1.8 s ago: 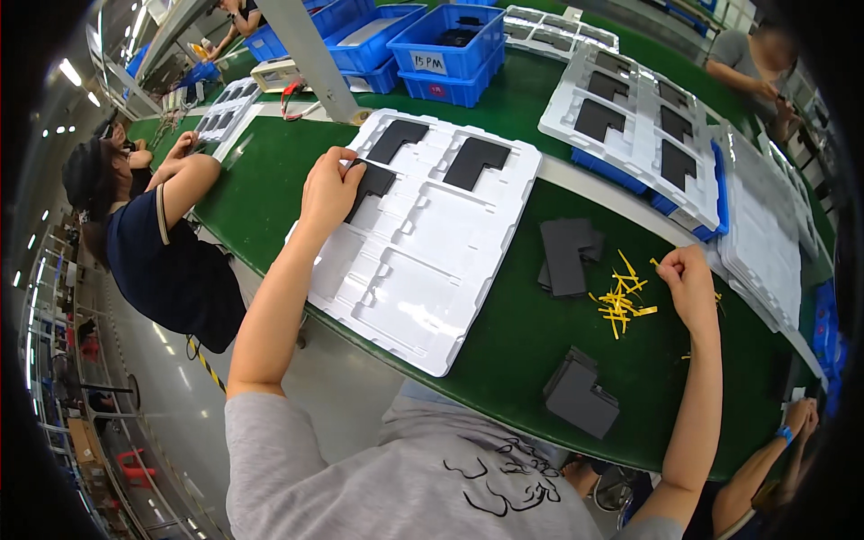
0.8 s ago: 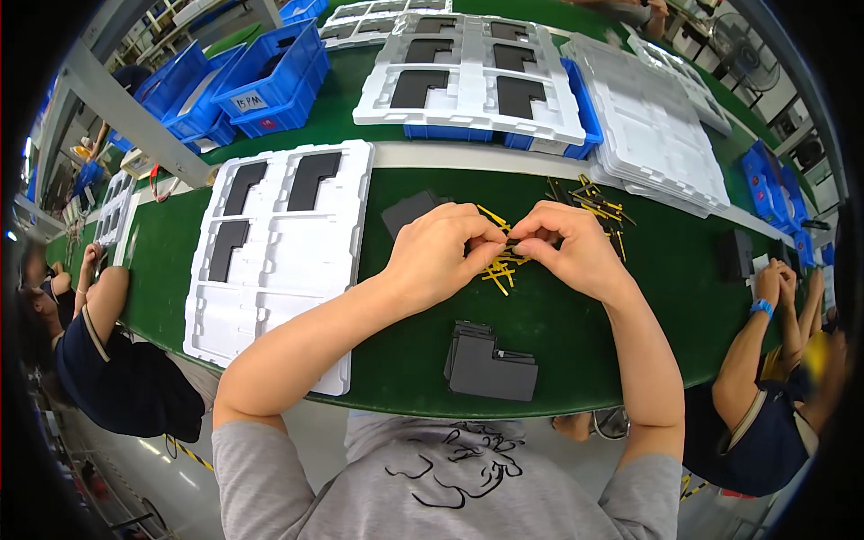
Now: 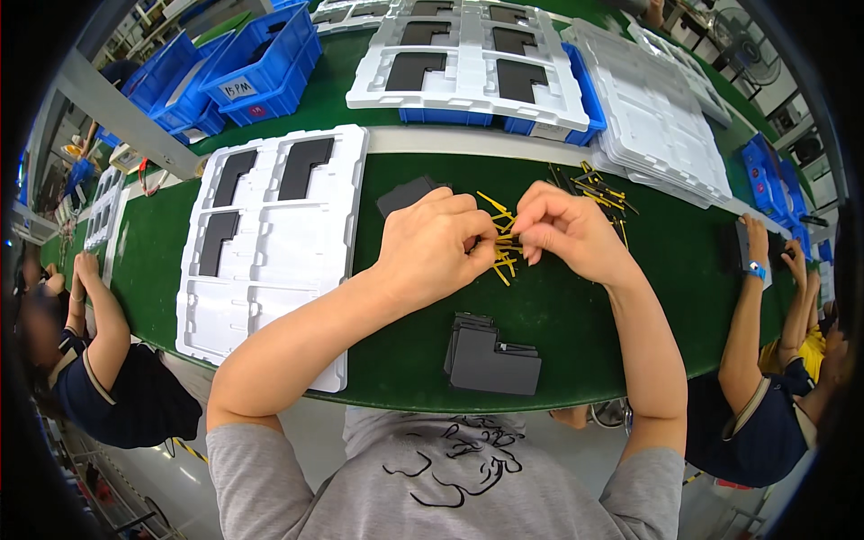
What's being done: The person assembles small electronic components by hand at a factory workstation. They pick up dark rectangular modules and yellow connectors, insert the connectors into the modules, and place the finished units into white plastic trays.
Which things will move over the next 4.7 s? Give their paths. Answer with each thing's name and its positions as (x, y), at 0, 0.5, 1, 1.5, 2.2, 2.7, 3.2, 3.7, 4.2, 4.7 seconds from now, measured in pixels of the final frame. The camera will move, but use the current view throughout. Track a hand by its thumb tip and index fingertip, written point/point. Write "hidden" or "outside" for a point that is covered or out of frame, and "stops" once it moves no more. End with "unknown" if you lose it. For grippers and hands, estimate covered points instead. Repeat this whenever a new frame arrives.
dark L-shaped module: (491, 360) (491, 360) (511, 331) (495, 256) (493, 260) (480, 254) (456, 218) (201, 254) (200, 274) (219, 292)
small black strip with yellow backing: (508, 236) (533, 194) (531, 190) (503, 216) (501, 216) hidden hidden hidden hidden hidden
left hand: (477, 240)/(479, 242) (462, 390)/(482, 306) (490, 325)/(494, 294) (486, 246)/(476, 232) (480, 248)/(481, 217) (468, 221)/(477, 189) (433, 184)/(440, 145) (187, 234)/(185, 223) (191, 251)/(189, 248) (208, 289)/(198, 276)
right hand: (523, 231)/(516, 222) (536, 200)/(523, 191) (533, 202)/(526, 190) (513, 222)/(508, 217) (505, 219)/(507, 227) (510, 228)/(493, 211) (565, 192)/(563, 185) (593, 201)/(593, 200) (604, 202)/(599, 201) (591, 202)/(593, 208)

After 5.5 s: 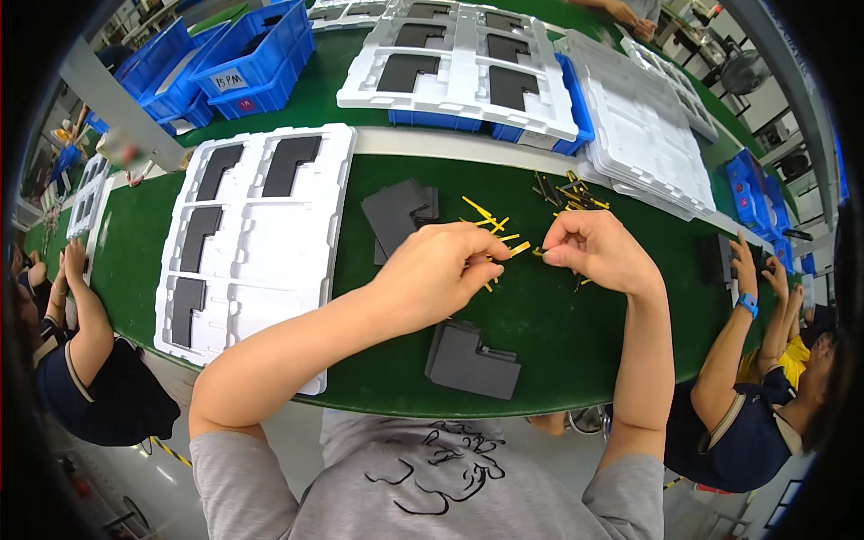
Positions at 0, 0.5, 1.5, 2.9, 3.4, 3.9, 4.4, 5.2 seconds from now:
dark L-shaped module: (471, 362) (471, 362) (471, 362) (484, 303) (475, 273) (476, 263) stops
small black strip with yellow backing: (539, 251) (507, 282) (502, 273) (520, 235) (495, 230) (488, 221) stops
left hand: (493, 268)/(498, 257) (491, 282)/(490, 277) (485, 280)/(483, 274) (479, 289)/(486, 276) (471, 254)/(467, 240) (470, 248)/(465, 231) (471, 250)/(465, 230) (466, 247)/(463, 218)
right hand: (548, 259)/(551, 253) (516, 288)/(523, 280) (512, 278)/(516, 271) (525, 244)/(521, 228) (503, 238)/(498, 225) (503, 228)/(492, 223) (498, 229)/(490, 221) (491, 229)/(486, 234)

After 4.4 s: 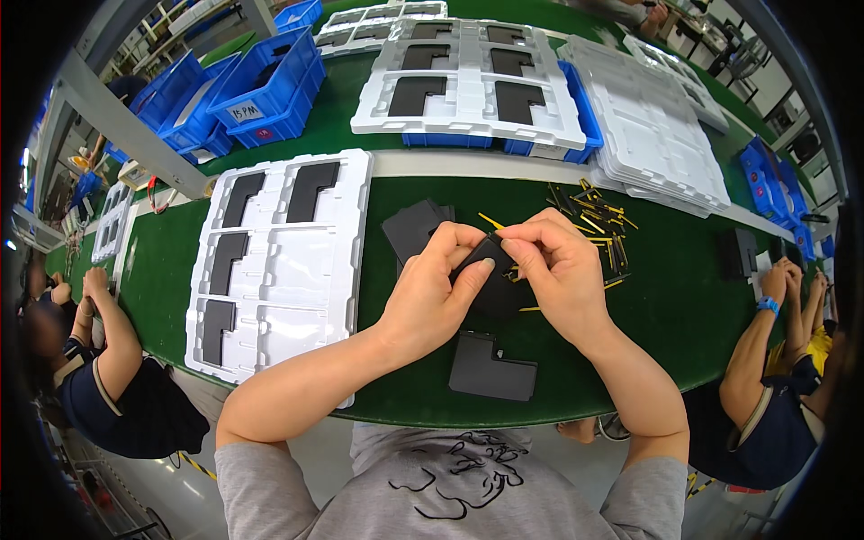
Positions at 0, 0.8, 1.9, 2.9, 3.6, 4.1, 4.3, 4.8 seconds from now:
dark L-shaped module: (490, 275) (488, 280) (405, 215) (298, 261) stops
dark L-shaped module: (490, 370) (490, 370) (490, 370) (490, 370) (490, 370) (490, 370) (500, 377) (476, 281)
small black strip with yellow backing: hidden hidden hidden (528, 267) (539, 249) (542, 251) (539, 251) (513, 237)
left hand: (485, 265)/(479, 247) (481, 262)/(476, 235) (383, 195)/(399, 141) (401, 239)/(400, 218) (487, 287)/(479, 281) (481, 388)/(495, 323) (492, 372)/(507, 326) (478, 270)/(470, 253)
right hand: (510, 243)/(502, 236) (503, 244)/(499, 248) (560, 285)/(566, 270) (533, 273)/(533, 261) (545, 244)/(548, 238) (547, 240)/(541, 231) (543, 241)/(541, 230) (523, 245)/(518, 237)

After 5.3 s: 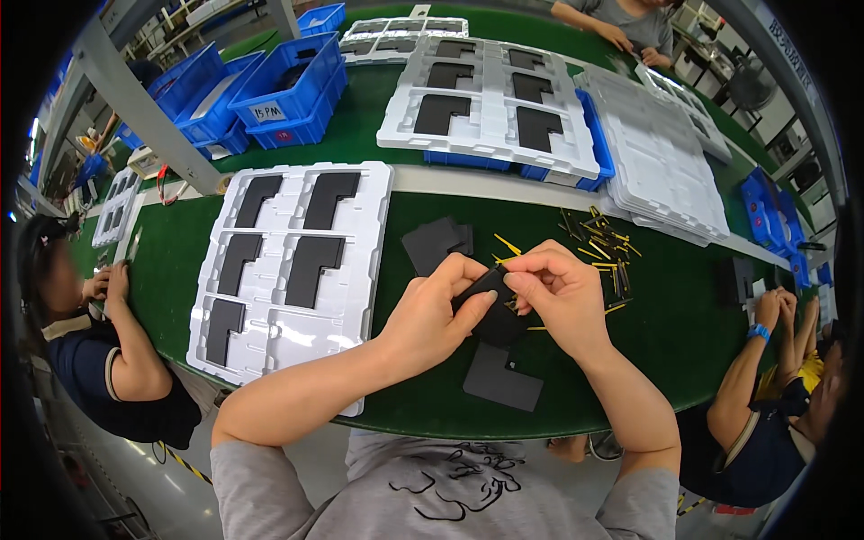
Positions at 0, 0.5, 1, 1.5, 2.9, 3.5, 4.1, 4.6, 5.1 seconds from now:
dark L-shaped module: (494, 308) (492, 309) (487, 317) (485, 315) (449, 346) (449, 347) (374, 330) (309, 349) (305, 346)
small black strip with yellow backing: (502, 269) (500, 267) (499, 265) (503, 274) (491, 312) (490, 310) hidden hidden hidden
left hand: (489, 297)/(480, 282) (490, 299)/(484, 282) (479, 292)/(489, 261) (476, 284)/(485, 256) (461, 333)/(491, 264) (463, 333)/(491, 264) (372, 319)/(386, 294) (313, 329)/(302, 314) (316, 329)/(292, 300)
right hand: (509, 278)/(506, 270) (506, 276)/(504, 270) (505, 276)/(498, 277) (511, 293)/(499, 275) (503, 317)/(503, 309) (503, 315)/(507, 305) (548, 313)/(553, 303) (547, 287)/(545, 284) (550, 275)/(543, 260)

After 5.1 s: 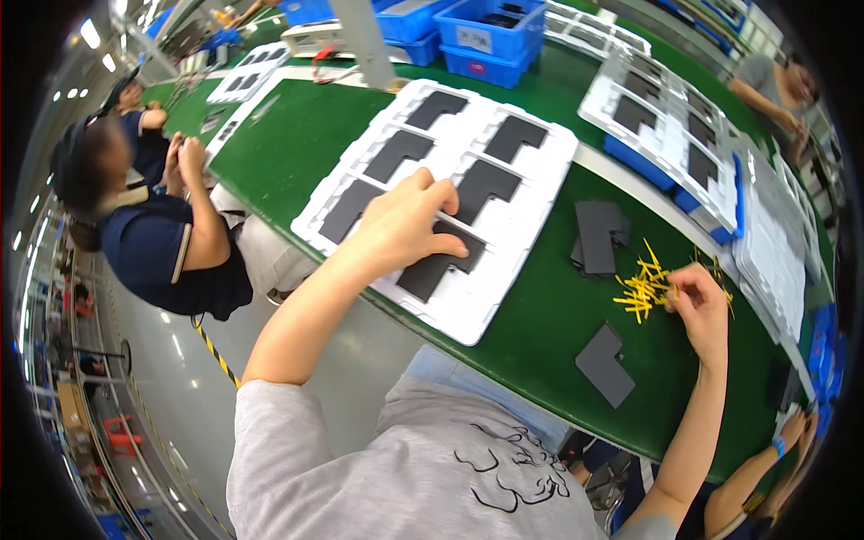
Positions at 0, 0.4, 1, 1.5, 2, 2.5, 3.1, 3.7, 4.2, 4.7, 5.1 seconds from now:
empty white plastic tray: (772, 240) (772, 240) (772, 240) (772, 240) (775, 225) (779, 211) (720, 166) (401, 161) (436, 197) (450, 197) (445, 194)
left hand: (455, 250)/(445, 211) (566, 288)/(567, 276) (624, 293)/(620, 290) (623, 297)/(626, 296) (624, 299)/(641, 292) (626, 301)/(641, 294) (620, 189)/(604, 142) (292, 155)/(304, 132) (346, 171)/(343, 143) (386, 155)/(391, 108) (468, 248)/(490, 179)
right hand: (670, 299)/(671, 282) (644, 305)/(642, 291) (638, 306)/(644, 299) (764, 282)/(763, 269) (772, 280)/(777, 273) (793, 268)/(799, 255) (705, 267)/(712, 254) (729, 285)/(745, 263) (707, 291)/(723, 267) (696, 290)/(713, 264) (696, 291)/(712, 265)

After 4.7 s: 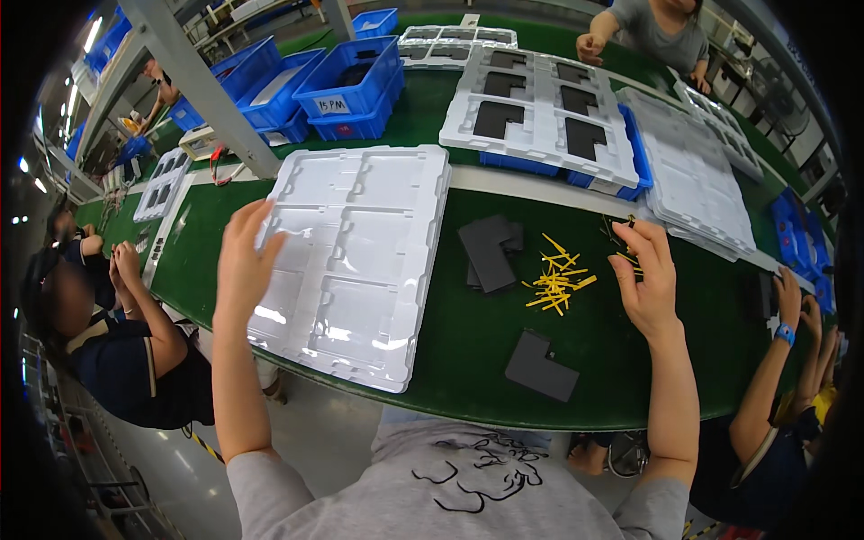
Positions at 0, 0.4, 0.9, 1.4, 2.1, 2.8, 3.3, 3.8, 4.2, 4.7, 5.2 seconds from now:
empty white plastic tray: (350, 263) (344, 263) (347, 236) (343, 269) (331, 259) (340, 257) (345, 266) (348, 266) (347, 269) (352, 261) (346, 261)
left hand: (283, 246)/(273, 203) (378, 304)/(377, 235) (351, 258)/(351, 249) (363, 307)/(361, 299) (326, 283)/(324, 276) (336, 282)/(337, 271) (371, 302)/(368, 293) (363, 229)/(354, 179) (368, 225)/(358, 179) (358, 215)/(359, 188) (358, 218)/(360, 191)

